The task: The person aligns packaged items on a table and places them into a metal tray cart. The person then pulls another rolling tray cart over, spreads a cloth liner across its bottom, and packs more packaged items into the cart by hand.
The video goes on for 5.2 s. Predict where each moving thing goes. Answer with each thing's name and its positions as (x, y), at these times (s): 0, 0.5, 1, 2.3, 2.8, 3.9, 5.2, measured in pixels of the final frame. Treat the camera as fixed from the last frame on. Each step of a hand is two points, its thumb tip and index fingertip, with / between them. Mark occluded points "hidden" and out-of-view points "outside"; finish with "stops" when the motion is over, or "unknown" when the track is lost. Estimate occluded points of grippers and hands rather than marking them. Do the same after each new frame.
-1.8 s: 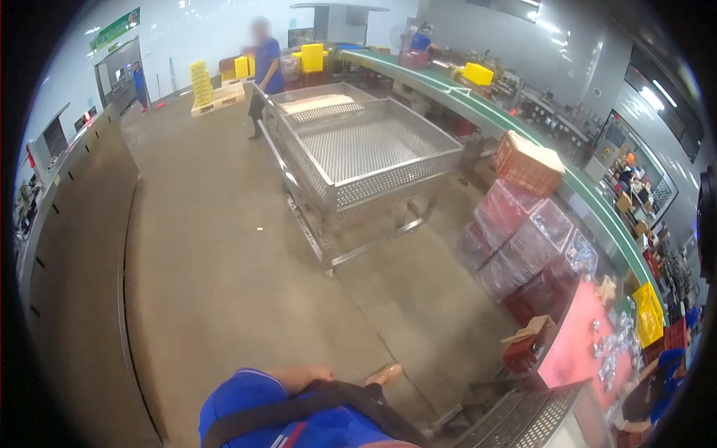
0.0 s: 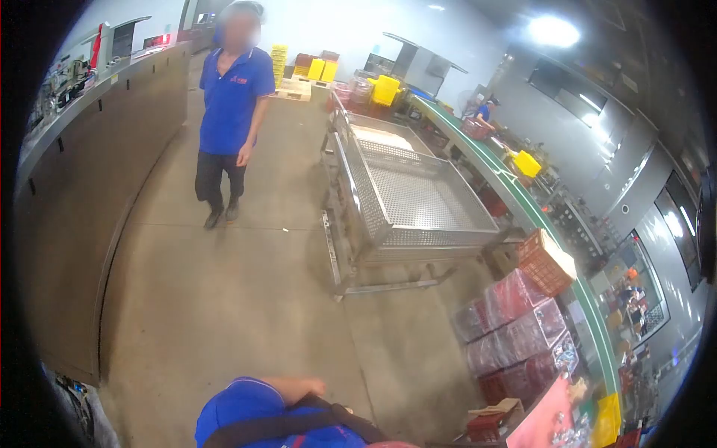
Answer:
white egg: hidden hidden hidden (567, 373) (567, 373) (567, 373) (580, 402)

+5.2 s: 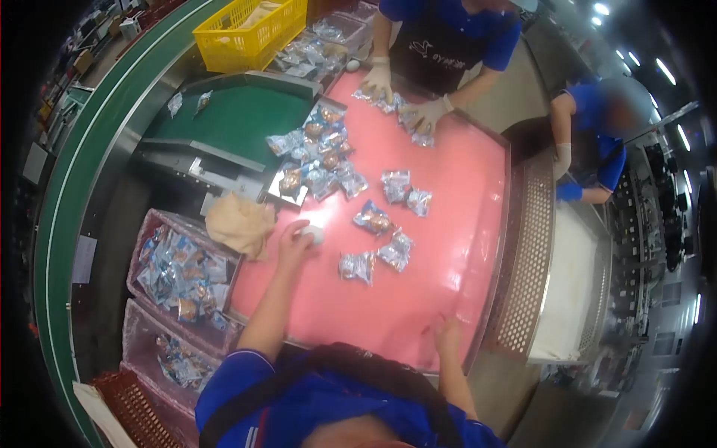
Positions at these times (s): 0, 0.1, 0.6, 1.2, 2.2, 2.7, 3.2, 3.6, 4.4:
white egg: (313, 235) (328, 197) (361, 93) hidden hidden hidden hidden hidden hidden
bunch of silver snack packets: hidden hidden hidden hidden (380, 329) (403, 317) (406, 323) (406, 323) (405, 317)
silver snack packet: hidden hidden hidden hidden (462, 288) (462, 288) (441, 300) hidden hidden
left hand: (312, 235)/(309, 223) (325, 202)/(322, 189) (359, 98)/(362, 89) (316, 120)/(313, 101) (353, 322)/(365, 310) (380, 328)/(385, 303) (358, 310)/(362, 297) (340, 287)/(353, 265) (355, 315)/(348, 297)
right hand: (439, 322)/(442, 314) (430, 306)/(437, 297) (424, 295)/(441, 288) (424, 296)/(439, 289) (409, 311)/(408, 301) (399, 329)/(401, 314) (432, 307)/(436, 292) (399, 294)/(392, 284) (426, 311)/(433, 298)

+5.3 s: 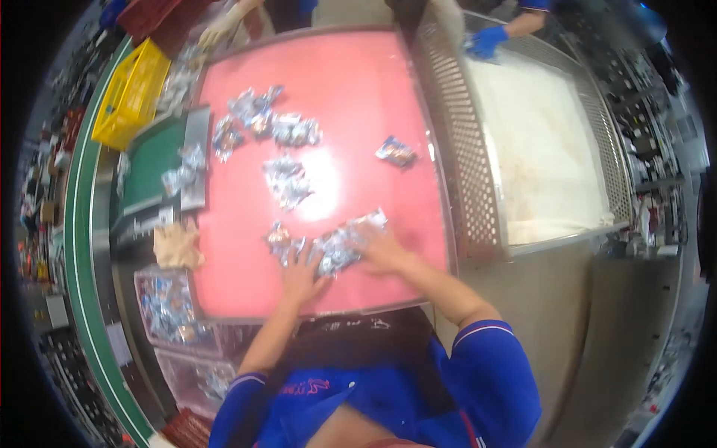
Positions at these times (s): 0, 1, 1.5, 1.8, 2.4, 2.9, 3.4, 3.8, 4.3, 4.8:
bunch of silver snack packets: (336, 246) (350, 302) (369, 286) (551, 229) (528, 228) (522, 230) (524, 232) (533, 232) stops
left hand: (327, 279)/(320, 252) (342, 320)/(335, 296) (348, 304)/(343, 276) (508, 242)/(531, 210) (517, 241)/(509, 221) (509, 243)/(509, 230) (506, 243)/(510, 230) (513, 239)/(510, 225) (512, 229)/(508, 219) (515, 229)/(511, 218)
right hand: (364, 262)/(345, 242) (369, 309)/(358, 287) (384, 289)/(373, 264) (538, 239)/(548, 208) (531, 239)/(519, 222) (529, 235)/(517, 224) (529, 237)/(519, 224) (534, 223)/(527, 212) stops

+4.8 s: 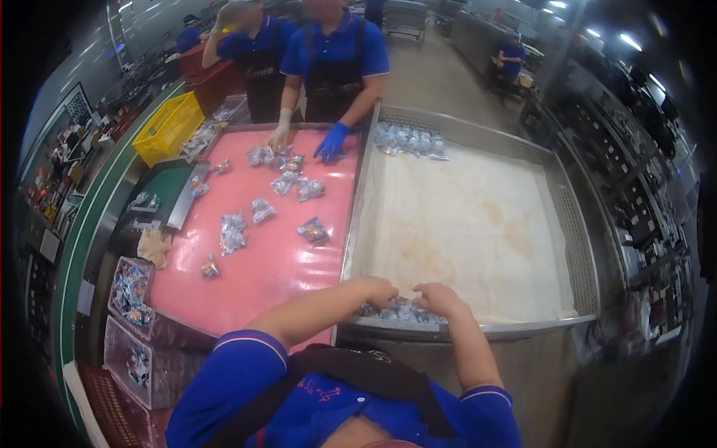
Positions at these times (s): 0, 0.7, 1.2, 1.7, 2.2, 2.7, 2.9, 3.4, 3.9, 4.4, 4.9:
silver snack packet: hidden hidden hidden hidden hidden hidden hidden (232, 221) (232, 221) (232, 221) (233, 236)
left hand: (386, 308)/(392, 299) (388, 305)/(394, 296) (384, 307)/(391, 299) (383, 305)/(391, 298) (384, 304)/(393, 296) (391, 301)/(400, 291) (400, 290)/(407, 283) (227, 261)/(230, 252) (204, 258)/(200, 249) (208, 262)/(206, 256) (204, 263)/(205, 256)
right hand: (416, 302)/(415, 290) (419, 302)/(420, 288) (419, 304)/(423, 290) (420, 304)/(423, 290) (422, 301)/(423, 290) (425, 296)/(426, 286) (426, 297)/(428, 287) (389, 277)/(390, 266) (222, 241)/(217, 236) (209, 258)/(215, 248) (224, 240)/(234, 231)

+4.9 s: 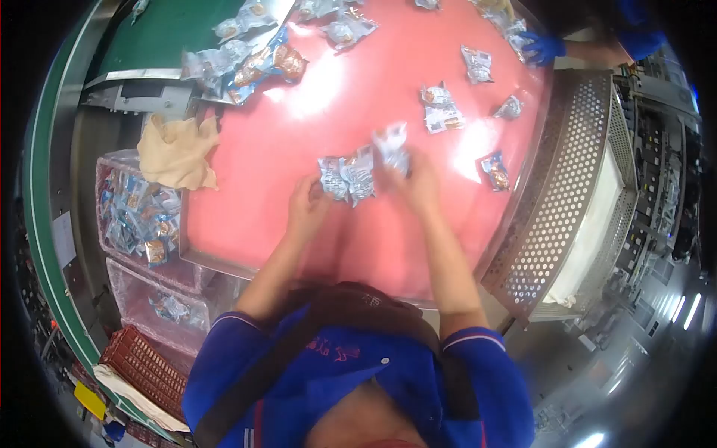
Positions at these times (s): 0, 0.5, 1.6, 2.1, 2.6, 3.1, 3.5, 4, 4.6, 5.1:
bunch of silver snack packets: (346, 177) (362, 173) (362, 173) (367, 176) (369, 169) (364, 239) (365, 237) (493, 269) (552, 265) (516, 260)
blue and orange snack packet: (495, 171) (495, 171) (462, 170) hidden hidden hidden hidden hidden hidden hidden
left hand: (329, 195)/(321, 174) (302, 156)/(292, 131) (312, 147)/(299, 113) (348, 220)/(353, 186) (355, 213)/(368, 183) (349, 279)/(365, 264) (347, 275)/(364, 261) (485, 321)/(524, 317) (556, 294)/(570, 281) (524, 289)/(532, 268)
right hand: (388, 167)/(403, 148) (424, 97)/(440, 95) (470, 187)/(475, 166) (391, 214)/(402, 182) (392, 218)/(402, 185) (386, 280)/(393, 263) (386, 280)/(394, 265) (514, 320)/(540, 316) (557, 296)/(569, 283) (533, 291)/(536, 272)

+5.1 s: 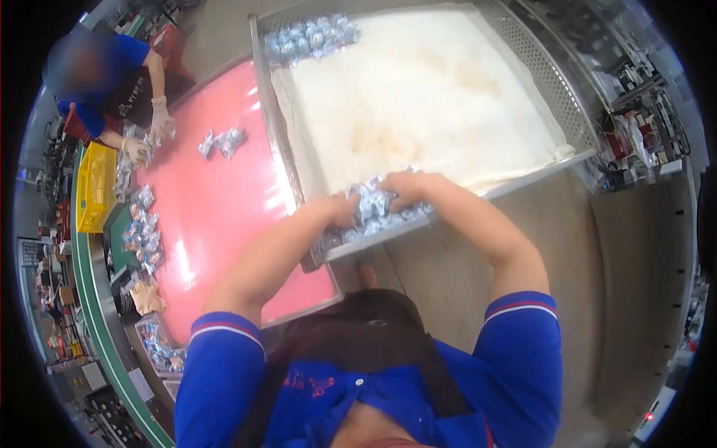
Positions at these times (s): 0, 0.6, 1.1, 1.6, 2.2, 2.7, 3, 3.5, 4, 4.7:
bunch of silver snack packets: (373, 202) (370, 201) (369, 201) (350, 207) hidden hidden hidden hidden hidden hidden
pair of silver snack packets: hidden hidden hidden hidden hidden hidden (180, 278) (202, 292) (221, 299) (224, 293)
left hand: (354, 224)/(356, 195) (343, 224)/(353, 200) (349, 227)/(355, 202) (306, 186)/(311, 156) (151, 256)/(143, 245) (133, 233)/(129, 228) (183, 249)/(179, 235) (164, 274)/(156, 262) (214, 310)/(209, 293) (222, 310)/(221, 305)
right hand: (394, 211)/(378, 191) (395, 211)/(376, 189) (395, 215)/(373, 189) (374, 203)/(368, 172) (275, 193)/(276, 169) (269, 193)/(264, 174) (276, 191)/(269, 171) (247, 196)/(232, 184) (241, 299)/(235, 286) (242, 266)/(243, 252)

